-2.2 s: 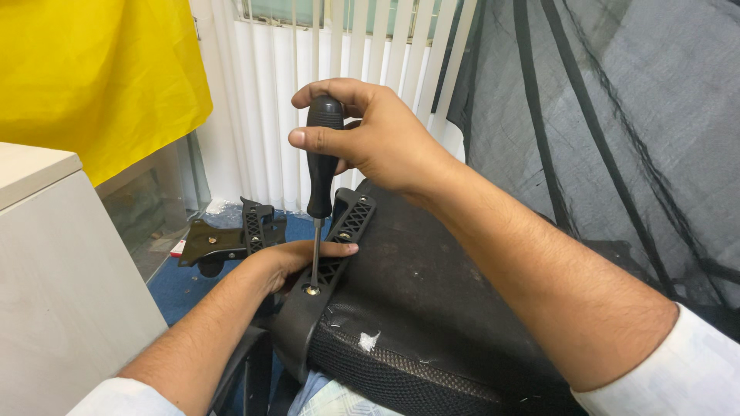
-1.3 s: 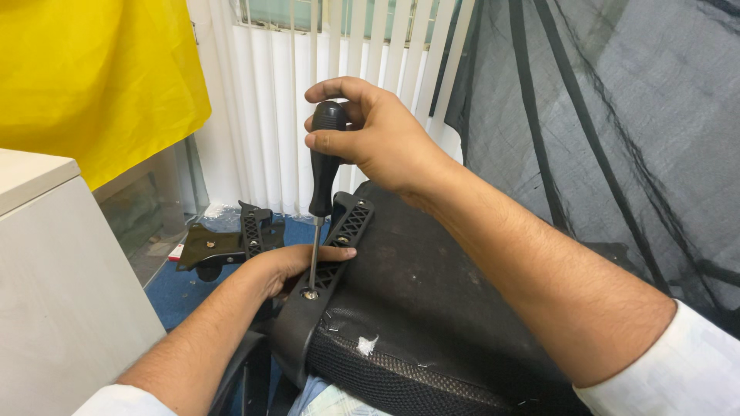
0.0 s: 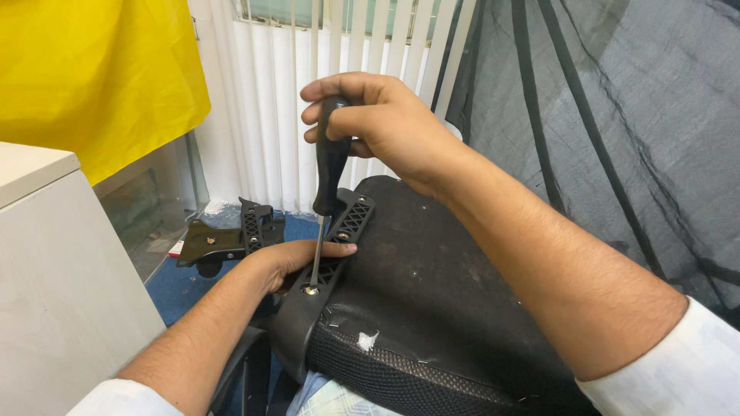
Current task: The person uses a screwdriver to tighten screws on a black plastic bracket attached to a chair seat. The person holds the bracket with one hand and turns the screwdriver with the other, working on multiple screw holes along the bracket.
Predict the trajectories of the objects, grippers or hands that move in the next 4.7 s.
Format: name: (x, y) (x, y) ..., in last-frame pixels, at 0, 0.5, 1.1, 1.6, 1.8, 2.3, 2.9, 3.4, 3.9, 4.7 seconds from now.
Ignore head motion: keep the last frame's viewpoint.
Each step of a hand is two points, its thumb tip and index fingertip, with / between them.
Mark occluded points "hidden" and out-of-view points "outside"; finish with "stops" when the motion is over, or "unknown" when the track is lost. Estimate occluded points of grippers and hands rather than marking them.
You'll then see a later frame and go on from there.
right hand: (323, 123)/(304, 97) (321, 129)/(306, 94) (308, 138)/(299, 108) (309, 129)/(302, 103) (311, 122)/(297, 102) (311, 127)/(306, 98) (310, 120)/(312, 104) (315, 108)/(308, 116) (325, 117)/(309, 107) (310, 127)/(303, 96)

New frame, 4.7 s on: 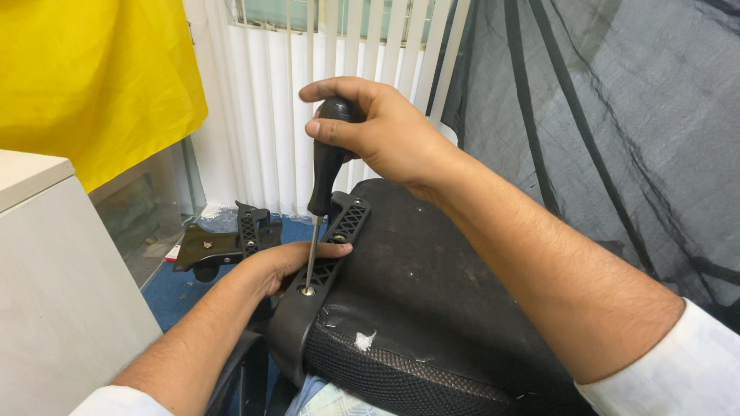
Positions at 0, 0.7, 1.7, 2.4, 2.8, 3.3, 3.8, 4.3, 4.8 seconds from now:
left hand: (348, 250)/(337, 269) (347, 251)/(330, 259) (357, 256)/(332, 213) (353, 253)/(335, 245) (353, 253)/(341, 259) (353, 253)/(339, 258) (354, 253)/(337, 259) (355, 253)/(337, 258) (354, 251)/(335, 252)
right hand: (307, 129)/(300, 98) (312, 127)/(319, 85) (304, 115)/(296, 111) (309, 130)/(305, 123) (310, 130)/(304, 111) (321, 135)/(304, 105) (316, 134)/(306, 99) (308, 134)/(301, 106) (307, 126)/(311, 119)

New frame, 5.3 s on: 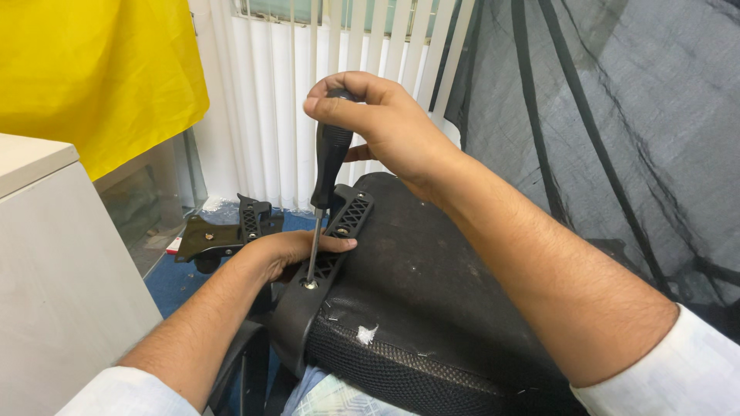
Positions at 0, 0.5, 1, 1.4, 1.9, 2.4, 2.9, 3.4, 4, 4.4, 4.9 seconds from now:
right hand: (315, 110)/(310, 108) (332, 121)/(308, 100) (322, 131)/(310, 90) (308, 120)/(312, 118) (328, 109)/(318, 108) (340, 123)/(319, 92) (322, 126)/(327, 86) (323, 113)/(324, 102) (337, 107)/(328, 107) (334, 122)/(327, 96) (338, 112)/(331, 87)

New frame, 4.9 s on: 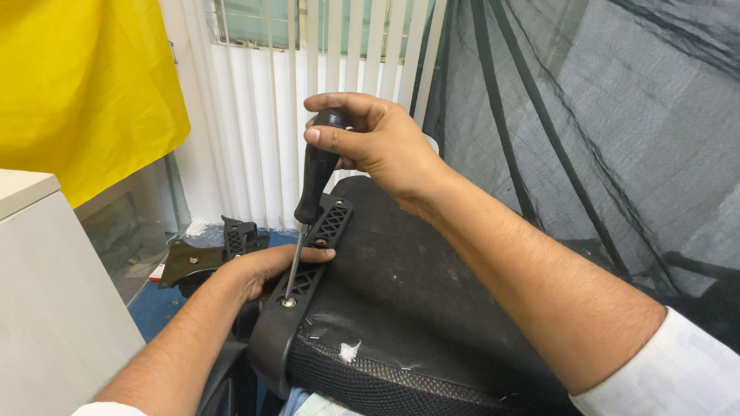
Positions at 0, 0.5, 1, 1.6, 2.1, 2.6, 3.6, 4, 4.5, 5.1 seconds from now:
black-handled screwdriver: (312, 195) (320, 196) (319, 196) (315, 194) (312, 197) (346, 197) (377, 249) (379, 255) (342, 215) (389, 277)
left hand: (330, 256)/(319, 275) (333, 255)/(322, 276) (333, 256)/(321, 275) (332, 257)/(321, 277) (332, 257)/(321, 276) (333, 255)/(320, 277) (332, 257)/(324, 278) (331, 255)/(326, 275) (322, 259)/(321, 276) (291, 298)/(311, 263)
right hand: (310, 132)/(303, 108) (308, 129)/(304, 127) (319, 124)/(306, 120) (310, 131)/(301, 114) (311, 152)/(303, 116) (359, 149)/(361, 116) (396, 222)/(426, 183) (410, 236)/(446, 191) (339, 175)/(368, 134) (415, 260)/(446, 229)

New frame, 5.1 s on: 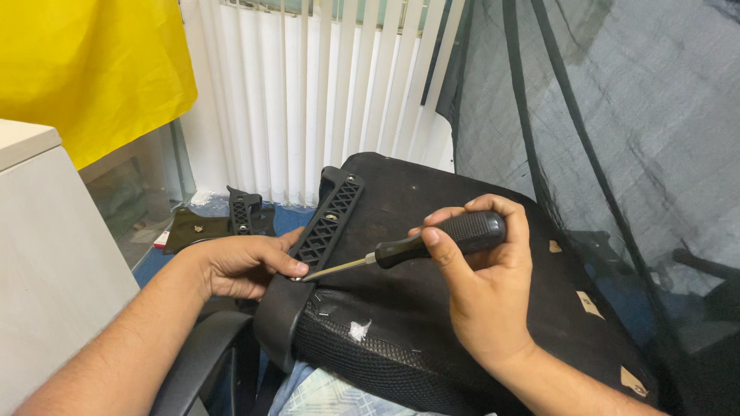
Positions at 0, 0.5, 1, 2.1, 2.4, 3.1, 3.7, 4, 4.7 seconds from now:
black-handled screwdriver: (404, 250) (375, 199) (364, 190) (324, 165) (315, 166) (310, 169) (327, 166) (310, 169) (304, 166)
left hand: (301, 269)/(321, 237) (297, 262)/(331, 235) (296, 259)/(328, 233) (310, 251)/(330, 234) (310, 250)/(324, 246) (314, 253)/(328, 240) (302, 257)/(321, 235) (301, 262)/(321, 242) (307, 262)/(326, 246)
right hand: (432, 234)/(466, 203) (385, 170)/(413, 122) (370, 156)/(390, 98) (311, 128)/(310, 94) (313, 122)/(293, 66) (308, 119)/(295, 54) (328, 115)/(320, 70) (292, 112)/(292, 78) (289, 107)/(275, 56)

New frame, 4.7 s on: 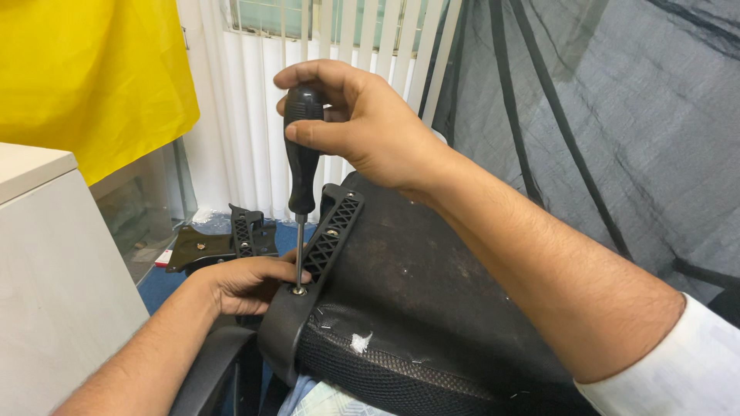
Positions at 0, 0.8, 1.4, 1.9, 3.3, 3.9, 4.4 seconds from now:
right hand: (288, 129)/(274, 81) (316, 129)/(288, 109) (312, 126)/(299, 113) (325, 133)/(284, 110) (290, 141)/(287, 93) (287, 152)/(264, 80) (291, 143)/(276, 96)

